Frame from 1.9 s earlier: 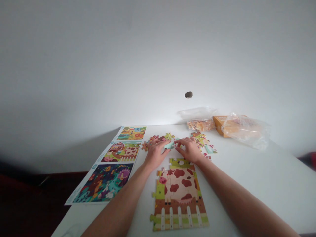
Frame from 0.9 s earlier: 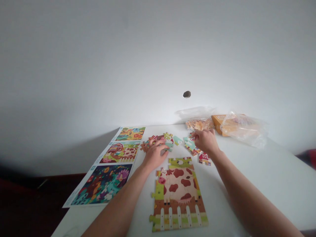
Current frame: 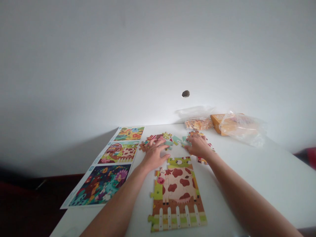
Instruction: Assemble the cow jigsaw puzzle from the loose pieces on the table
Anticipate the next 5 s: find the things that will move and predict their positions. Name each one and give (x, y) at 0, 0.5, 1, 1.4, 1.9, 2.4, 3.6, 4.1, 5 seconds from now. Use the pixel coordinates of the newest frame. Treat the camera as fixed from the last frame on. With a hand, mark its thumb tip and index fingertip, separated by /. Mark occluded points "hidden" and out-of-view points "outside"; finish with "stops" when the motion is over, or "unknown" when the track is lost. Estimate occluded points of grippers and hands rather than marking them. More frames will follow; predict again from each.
puzzle piece with red tractor: (187, 143) (184, 146) (182, 151) (182, 150) (182, 150) hidden (182, 151) (183, 152) (182, 154)
left hand: (168, 154)/(170, 148) (172, 160)/(176, 157) (171, 161)/(176, 159) (170, 161)/(176, 157) (176, 163)/(181, 155) (174, 160)/(175, 151) (172, 164)/(178, 159) (171, 163)/(180, 164) (170, 163)/(180, 164)
right hand: (186, 146)/(187, 141) (187, 144)/(185, 142) (183, 144)/(181, 145) (186, 146)/(183, 141) (191, 145)/(187, 138) (191, 145)/(185, 139) (185, 151)/(183, 146) (186, 154)/(181, 147) (184, 156)/(179, 151)

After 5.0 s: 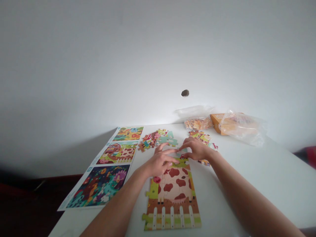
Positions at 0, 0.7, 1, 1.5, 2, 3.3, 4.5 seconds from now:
blue puzzle piece with red roof edge: hidden (213, 146) (213, 146) hidden hidden (207, 145) (174, 151)
left hand: (169, 163)/(179, 164) (169, 163)/(179, 158) (170, 163)/(178, 158) (170, 163)/(177, 159) (170, 163)/(176, 159) (171, 163)/(176, 159) (168, 152)/(173, 145)
right hand: (183, 156)/(178, 151) (185, 151)/(180, 149) (188, 150)/(185, 152) (195, 138)/(192, 138) (205, 149)/(205, 148) (206, 149)/(209, 145) (177, 145)/(179, 152)

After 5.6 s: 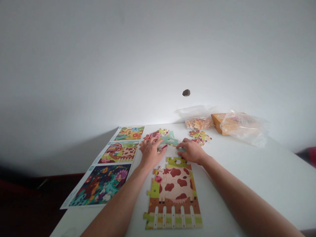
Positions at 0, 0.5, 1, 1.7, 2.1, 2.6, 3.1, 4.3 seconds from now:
red patterned puzzle piece: hidden hidden hidden hidden (197, 133) (199, 131) (185, 135) (174, 148)
left hand: (163, 148)/(164, 141) (163, 148)/(167, 145) (174, 176)/(182, 163) (176, 176)/(183, 164) (175, 176)/(183, 164) (176, 176)/(183, 163) (178, 165)/(179, 150) (173, 159)/(176, 155)
right hand: (180, 153)/(177, 148) (180, 151)/(176, 150) (195, 138)/(202, 136) (187, 141)/(192, 134) (194, 136)/(197, 130) (196, 131)/(197, 127) (185, 139)/(184, 134) (177, 151)/(176, 145)

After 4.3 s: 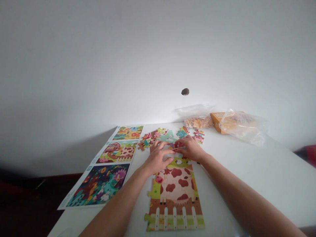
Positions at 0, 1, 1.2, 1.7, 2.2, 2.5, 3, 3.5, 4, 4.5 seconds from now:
light blue sky puzzle piece: (167, 139) (167, 139) (167, 139) (167, 139) (167, 139) (167, 139) (167, 139) (168, 143) (169, 149) (170, 149)
red patterned puzzle piece: (174, 147) (189, 138) hidden hidden hidden hidden hidden hidden hidden hidden
left hand: (172, 158)/(175, 154) (172, 158)/(175, 155) (165, 149)/(166, 145) (162, 148)/(162, 143) (155, 146)/(159, 143) (163, 149)/(165, 145) (156, 149)/(163, 143) (160, 150)/(169, 149) (166, 154)/(171, 149) (169, 152)/(170, 146)
right hand: (177, 150)/(175, 144) (188, 141)/(187, 138) (181, 146)/(179, 139) (179, 149)/(179, 146) (179, 148)/(179, 145) (181, 147)/(178, 145) (181, 146)/(179, 145) (181, 145)/(179, 146) (184, 143)/(183, 145) (181, 149)/(183, 143)

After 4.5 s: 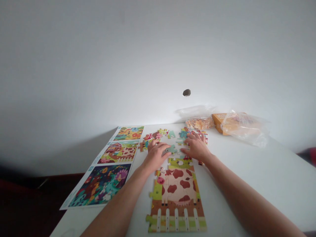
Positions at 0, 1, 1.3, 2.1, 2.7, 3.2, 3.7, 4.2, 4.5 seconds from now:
light blue sky puzzle piece: (171, 149) (175, 153) stops
left hand: (170, 153)/(171, 147) (171, 156)/(178, 159) (170, 155)/(177, 157) (169, 155)/(178, 160) (168, 156)/(177, 160) (171, 160)/(177, 161) (174, 165)/(176, 161) (176, 165)/(175, 159) (174, 164)/(175, 158)
right hand: (182, 150)/(184, 144) (182, 149)/(182, 143) (182, 149)/(182, 143) (189, 152)/(176, 147) (189, 151)/(176, 148) (183, 155)/(179, 146) (200, 149)/(197, 141) (216, 152)/(212, 150) (214, 152)/(213, 147)

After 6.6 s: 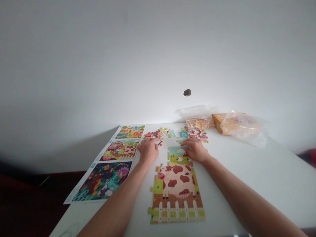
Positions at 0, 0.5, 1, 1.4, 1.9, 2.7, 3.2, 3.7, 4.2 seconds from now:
blue puzzle piece with red roof edge: (160, 144) (165, 146) (166, 150) (165, 151) (164, 149) (157, 147) stops
left hand: (155, 145)/(159, 140) (161, 145)/(167, 141) (163, 146)/(168, 148) (166, 151)/(169, 150) (165, 150)/(168, 147) (174, 169)/(180, 158) (175, 169)/(180, 157) (176, 169)/(181, 157) (179, 171)/(183, 158)
right hand: (187, 148)/(181, 146) (184, 150)/(181, 146) (181, 156)/(178, 151) (181, 156)/(178, 151) (182, 155)/(179, 150) (195, 140)/(197, 137) (197, 135)/(199, 137) (199, 140)/(198, 137) (186, 145)/(185, 139)

